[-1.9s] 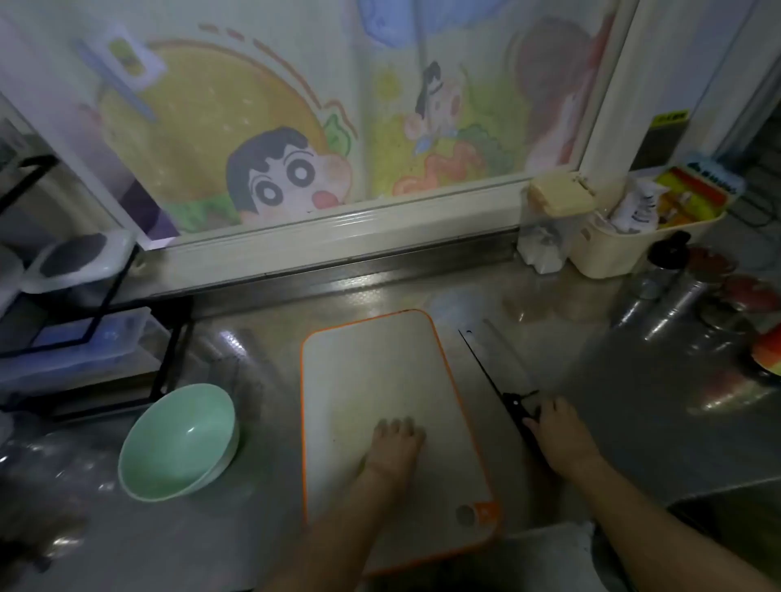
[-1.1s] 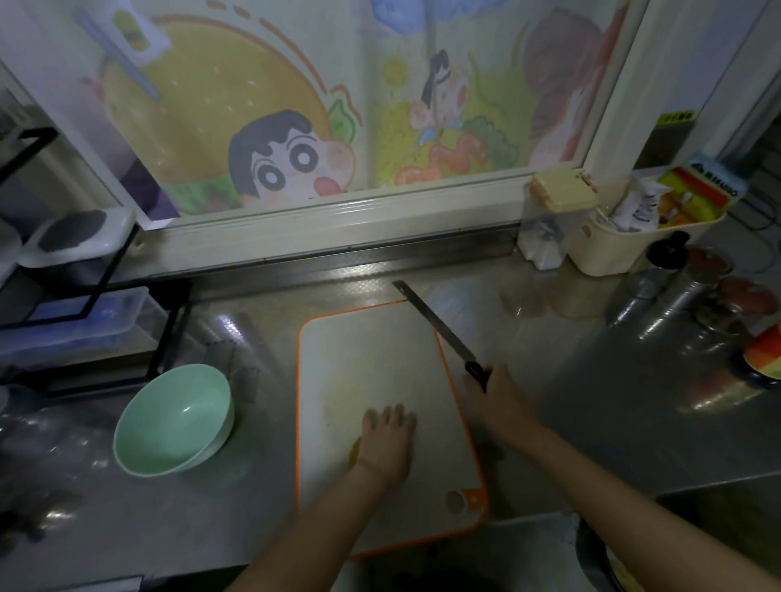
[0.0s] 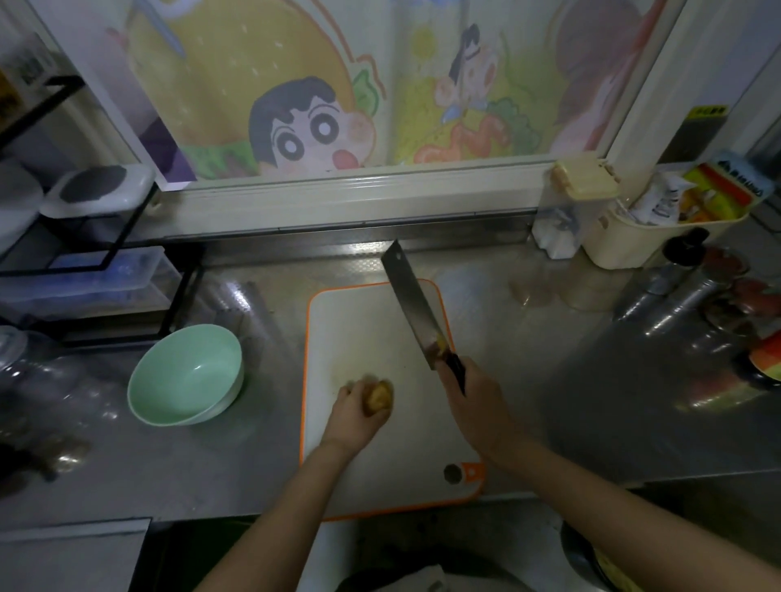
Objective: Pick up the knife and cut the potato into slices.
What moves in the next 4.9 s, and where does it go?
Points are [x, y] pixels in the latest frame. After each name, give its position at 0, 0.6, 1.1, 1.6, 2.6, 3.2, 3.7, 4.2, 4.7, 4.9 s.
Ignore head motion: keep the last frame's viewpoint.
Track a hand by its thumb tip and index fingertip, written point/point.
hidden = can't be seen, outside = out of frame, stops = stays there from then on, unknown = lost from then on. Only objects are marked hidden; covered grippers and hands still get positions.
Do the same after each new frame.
cleaver with black handle: [430, 330] [409, 389] [412, 398] [413, 401] [403, 393] [407, 401] [405, 408] [406, 419] [414, 398] [407, 397]
right hand: [439, 362]/[439, 379] [423, 406]/[434, 426] [435, 429]/[437, 422] [426, 410]/[444, 424] [422, 413]/[408, 395] [415, 417]/[431, 439] [415, 433]/[422, 450] [419, 450]/[431, 464] [427, 418]/[435, 436] [420, 415]/[428, 438]

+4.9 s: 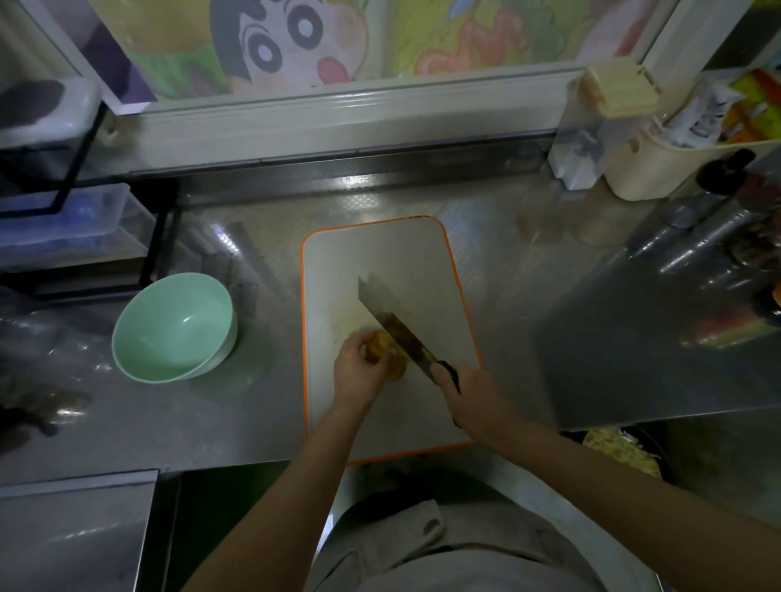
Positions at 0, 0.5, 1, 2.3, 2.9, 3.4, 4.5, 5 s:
cleaver with black handle: [415, 347] [412, 355] [405, 350] [419, 366] [414, 359] [419, 344] [440, 325] [461, 317]
potato slice: hidden hidden [405, 340] hidden hidden hidden hidden [397, 306]
left hand: [395, 348]/[378, 331] [388, 351]/[371, 335] [385, 355]/[374, 339] [390, 356]/[375, 336] [388, 363]/[368, 342] [389, 359]/[369, 340] [391, 302]/[410, 305] [402, 304]/[408, 305]
right hand: [430, 366]/[438, 388] [423, 372]/[438, 400] [426, 363]/[419, 342] [428, 381]/[442, 411] [432, 374]/[438, 401] [442, 349]/[456, 384] [463, 333]/[472, 371] [479, 332]/[485, 368]

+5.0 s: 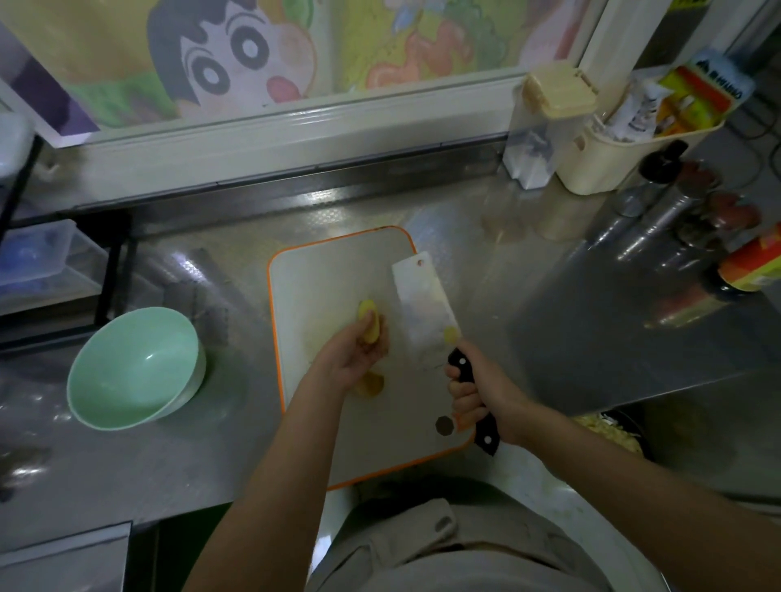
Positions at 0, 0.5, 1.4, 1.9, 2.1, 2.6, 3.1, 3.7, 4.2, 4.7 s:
cleaver with black handle: [432, 325] [445, 328] [419, 346] [387, 363] [386, 364] [376, 365] [367, 353] [379, 360] [376, 365] [373, 366]
potato: [370, 385] [370, 385] [361, 374] [363, 374] [362, 373] [362, 373] [361, 367] [359, 368] [356, 371] [352, 370]
potato slice: [369, 320] [377, 346] [377, 338] stops
left hand: [374, 317]/[380, 318] [367, 324]/[369, 321] [352, 362]/[336, 357] [363, 369]/[355, 355] [362, 369]/[352, 355] [361, 371]/[349, 359] [363, 367]/[346, 359] [361, 365]/[350, 358] [356, 371]/[348, 363] [373, 374]/[349, 364]
right hand: [451, 338]/[460, 374] [463, 337]/[470, 378] [438, 348]/[450, 391] [403, 368]/[417, 404] [402, 368]/[418, 403] [393, 377]/[409, 401] [394, 374]/[396, 362] [432, 407]/[391, 356] [417, 394]/[398, 361] [392, 388]/[409, 409]

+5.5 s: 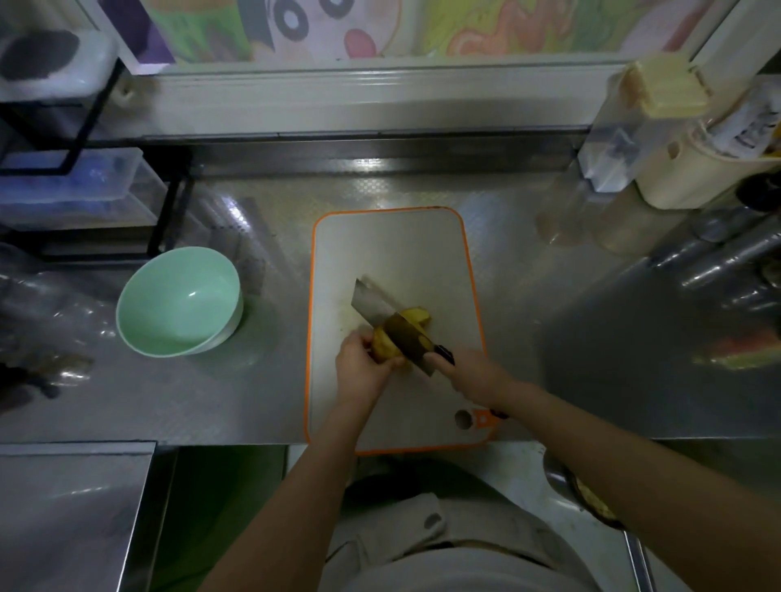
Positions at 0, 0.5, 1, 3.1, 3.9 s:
cleaver with black handle: [409, 337] [413, 316] [414, 342] [407, 338] [406, 347]
left hand: [403, 360]/[381, 345] [403, 347]/[383, 328] [396, 347]/[379, 334] stops
right hand: [426, 353]/[446, 377] [427, 331]/[449, 365] [433, 356]/[436, 381] [422, 350]/[442, 386] [413, 368]/[421, 390]

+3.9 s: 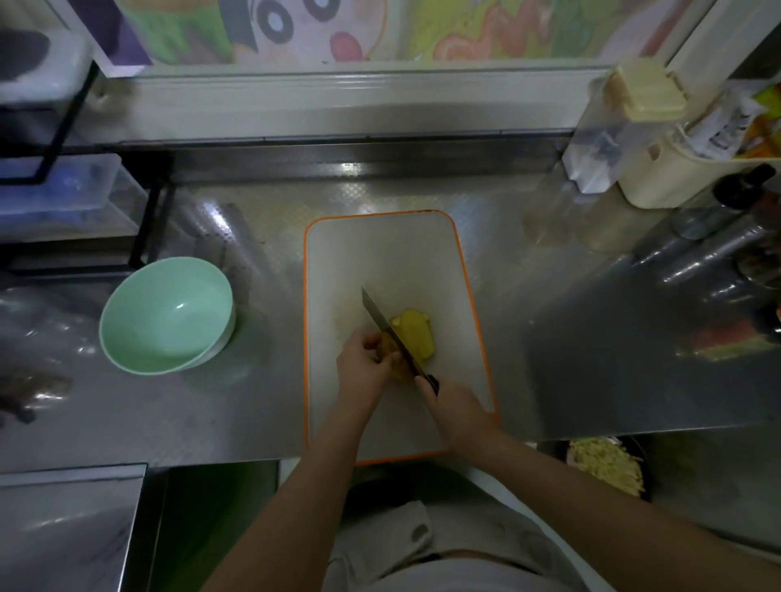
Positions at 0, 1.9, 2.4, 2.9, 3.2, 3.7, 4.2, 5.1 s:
cleaver with black handle: [406, 353] [421, 343] [426, 345] [419, 339] [419, 339] [428, 350] [431, 348] [435, 344]
potato: [392, 355] [404, 356] [404, 356] [403, 354] stops
left hand: [396, 352]/[378, 337] [404, 352]/[392, 341] [404, 351]/[391, 338] [403, 349]/[394, 339] [403, 350]/[394, 338] [404, 350]/[396, 339] [406, 351]/[394, 341] [409, 351]/[398, 330]
right hand: [415, 374]/[423, 395] [454, 379]/[454, 345] [449, 357]/[465, 385] [449, 360]/[448, 353] [452, 366]/[452, 358] [456, 383]/[461, 358] [453, 358]/[468, 391] [454, 353]/[475, 389]

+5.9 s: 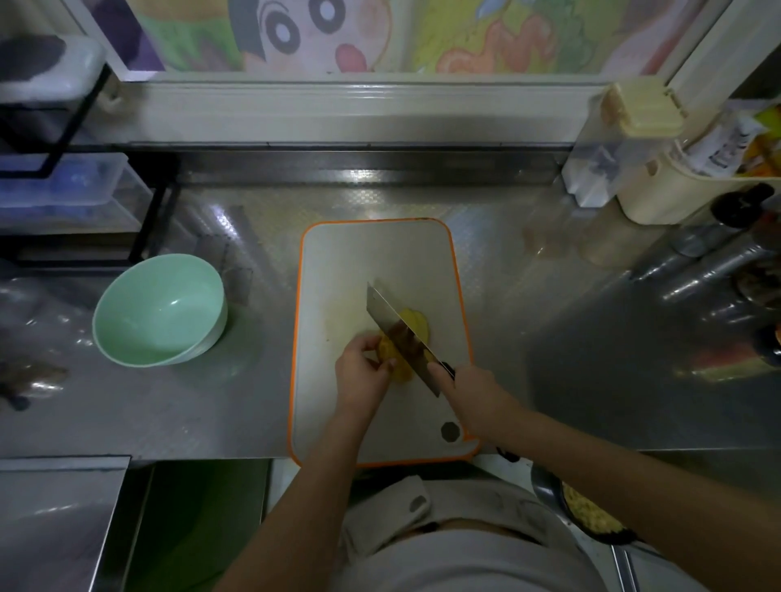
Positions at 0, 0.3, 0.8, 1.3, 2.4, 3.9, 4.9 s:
cleaver with black handle: [414, 350] [396, 340] [414, 356] [405, 352] [409, 340] [416, 352] [404, 351]
right hand: [428, 362]/[449, 396] [409, 354]/[425, 386] [430, 371]/[449, 408] [418, 368]/[430, 399] [426, 366]/[445, 393] [436, 385]/[443, 400] [415, 375]/[431, 404]

